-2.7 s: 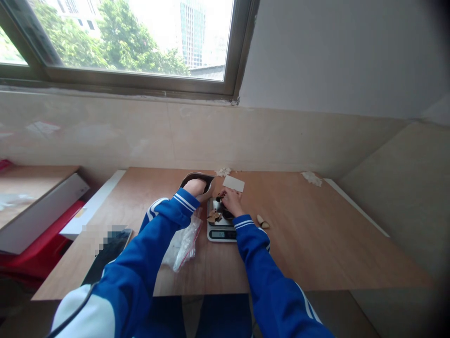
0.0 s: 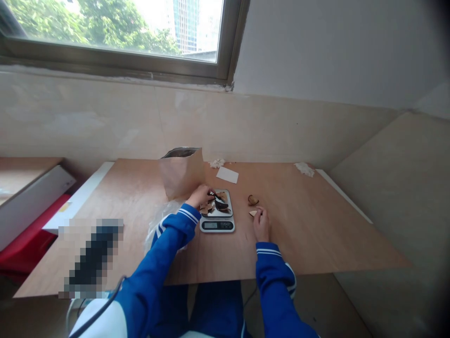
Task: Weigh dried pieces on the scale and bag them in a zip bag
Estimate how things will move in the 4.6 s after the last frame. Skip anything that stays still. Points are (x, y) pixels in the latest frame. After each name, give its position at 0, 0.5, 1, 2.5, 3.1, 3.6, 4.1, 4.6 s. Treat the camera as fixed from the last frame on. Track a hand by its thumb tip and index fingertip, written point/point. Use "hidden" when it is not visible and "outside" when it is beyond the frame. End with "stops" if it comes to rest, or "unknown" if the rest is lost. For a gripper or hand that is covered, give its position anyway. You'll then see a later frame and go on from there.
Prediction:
clear zip bag with red seal: (162, 221) (162, 221) (162, 221) (162, 221) (162, 221) (159, 239) (152, 251) (155, 237)
pale dried peel: (254, 213) (255, 206) hidden (221, 198) (221, 198) (221, 198) hidden hidden
dark dried peel strip: (212, 193) (208, 192) (193, 191) hidden hidden hidden hidden hidden
left hand: (213, 197)/(216, 195) (210, 190)/(210, 191) (191, 188)/(192, 189) (188, 224)/(186, 217) (184, 221)/(185, 217) (170, 234)/(173, 232) (169, 224)/(173, 212) (172, 211)/(167, 205)

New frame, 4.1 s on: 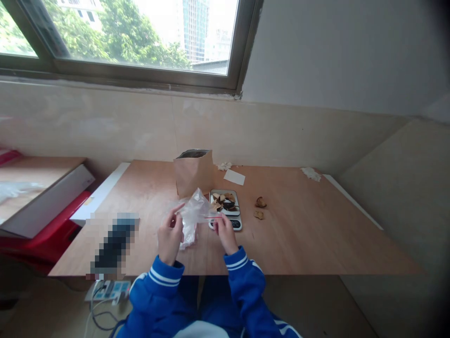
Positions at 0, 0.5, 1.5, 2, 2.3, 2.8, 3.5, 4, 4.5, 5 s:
clear zip bag with red seal: (196, 210) (195, 205) (190, 213) (185, 213) (184, 214) (191, 218) (189, 219) (191, 216) (187, 219) (190, 217)
dark curved dried peel: (229, 207) (229, 207) (197, 219) (191, 217) (191, 220) (196, 222) (194, 224) hidden hidden hidden
tan dried peel pieces: (217, 205) (217, 205) (215, 208) (214, 210) (216, 209) (204, 195) (195, 217) (195, 216) (193, 221) hidden
rounded pale dried peel: hidden hidden hidden (217, 197) (217, 197) (217, 198) (217, 200) (197, 211) (195, 216) (197, 216)
orange-brown dried peel: (230, 197) (230, 197) (230, 197) (230, 197) (230, 197) (230, 197) (230, 197) (230, 197) (226, 198) (203, 206)
left hand: (185, 216)/(187, 206) (187, 205)/(181, 200) (188, 203)/(187, 210) (179, 202)/(180, 209) (181, 203)/(180, 209) (189, 205)/(191, 205) (185, 207)/(190, 203) (188, 207)/(191, 203) (184, 209)/(187, 205) (190, 208)/(189, 203)
right hand: (212, 215)/(211, 225) (231, 212)/(228, 203) (204, 206)/(202, 202) (215, 214)/(212, 206) (220, 212)/(214, 209) (209, 198)/(211, 190) (220, 204)/(216, 198) (201, 200)/(199, 194) (229, 202)/(224, 197) (200, 206)/(197, 207)

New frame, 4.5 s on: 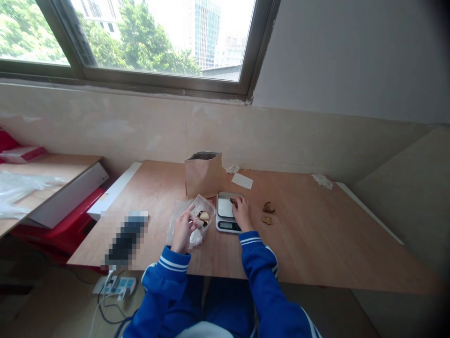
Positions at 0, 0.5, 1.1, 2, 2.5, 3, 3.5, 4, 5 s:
clear zip bag with red seal: (201, 215) (204, 215) (203, 218) (200, 211) (203, 219) (211, 218) (212, 223) (215, 223) (207, 224)
tan dried peel pieces: (201, 221) hidden hidden (200, 214) (205, 228) (215, 224) (216, 232) (219, 230) (209, 231)
rounded pale dried peel: (204, 216) (205, 216) (204, 214) (202, 211) (203, 220) (211, 217) (213, 224) (215, 221) (205, 223)
orange-brown dried peel: (233, 201) (211, 207) (204, 211) hidden hidden hidden hidden hidden hidden
left hand: (194, 208)/(196, 205) (198, 208)/(197, 203) (202, 210)/(204, 204) (193, 211)/(193, 201) (190, 209)/(187, 201) (191, 201)/(196, 209) (192, 204)/(196, 210) (193, 206)/(196, 207) (189, 210)/(189, 207)
right hand: (235, 205)/(231, 200) (209, 207)/(206, 208) (205, 207)/(203, 204) (202, 224)/(208, 208) (222, 212)/(212, 213) (235, 208)/(227, 212) (239, 211)/(230, 213) (242, 209)/(234, 209) (228, 214)/(225, 213)

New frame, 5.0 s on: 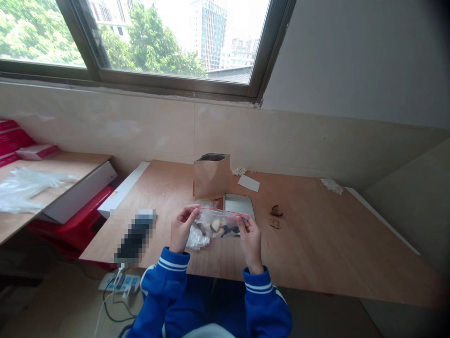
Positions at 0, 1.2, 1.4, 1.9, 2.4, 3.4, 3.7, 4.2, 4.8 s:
left hand: (199, 210)/(199, 208) (203, 215)/(201, 219) (202, 213)/(199, 218) (199, 213)/(198, 216) (203, 214)/(203, 216) (209, 214)/(210, 213) (213, 217)/(213, 217) (218, 219)/(219, 219) (222, 218)/(221, 220)
right hand: (238, 216)/(235, 216) (240, 219)/(237, 217) (238, 219)/(236, 217) (235, 219)/(234, 221) (233, 220)/(231, 219) (234, 217)/(233, 217) (231, 220)/(229, 220) (233, 220)/(231, 222) (223, 218)/(217, 220)

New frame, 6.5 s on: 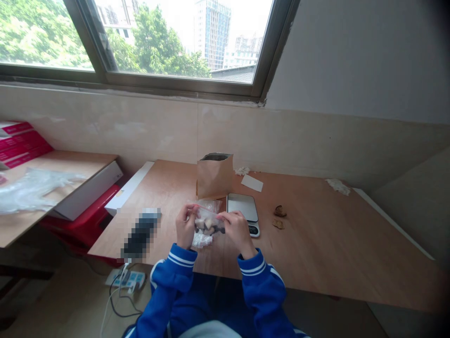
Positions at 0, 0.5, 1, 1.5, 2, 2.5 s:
clear zip bag with red seal: (209, 222) (210, 221) (236, 228) (294, 241) (308, 243) (308, 243)
curled brown dried peel: (280, 211) (280, 211) (280, 211) (280, 211) (258, 199) (244, 201)
rounded pale dried peel: (209, 223) (210, 223) (234, 229) (295, 242) (300, 240) (305, 238)
left hand: (198, 207)/(198, 210) (194, 205)/(195, 210) (213, 215)/(215, 219) (207, 215)/(210, 220) (201, 215)/(204, 220) (200, 214)/(202, 220)
right hand: (223, 216)/(215, 220) (225, 217)/(218, 220) (259, 215)/(250, 222) (311, 219)/(319, 220) (258, 199)/(257, 195) (273, 223)/(273, 215)

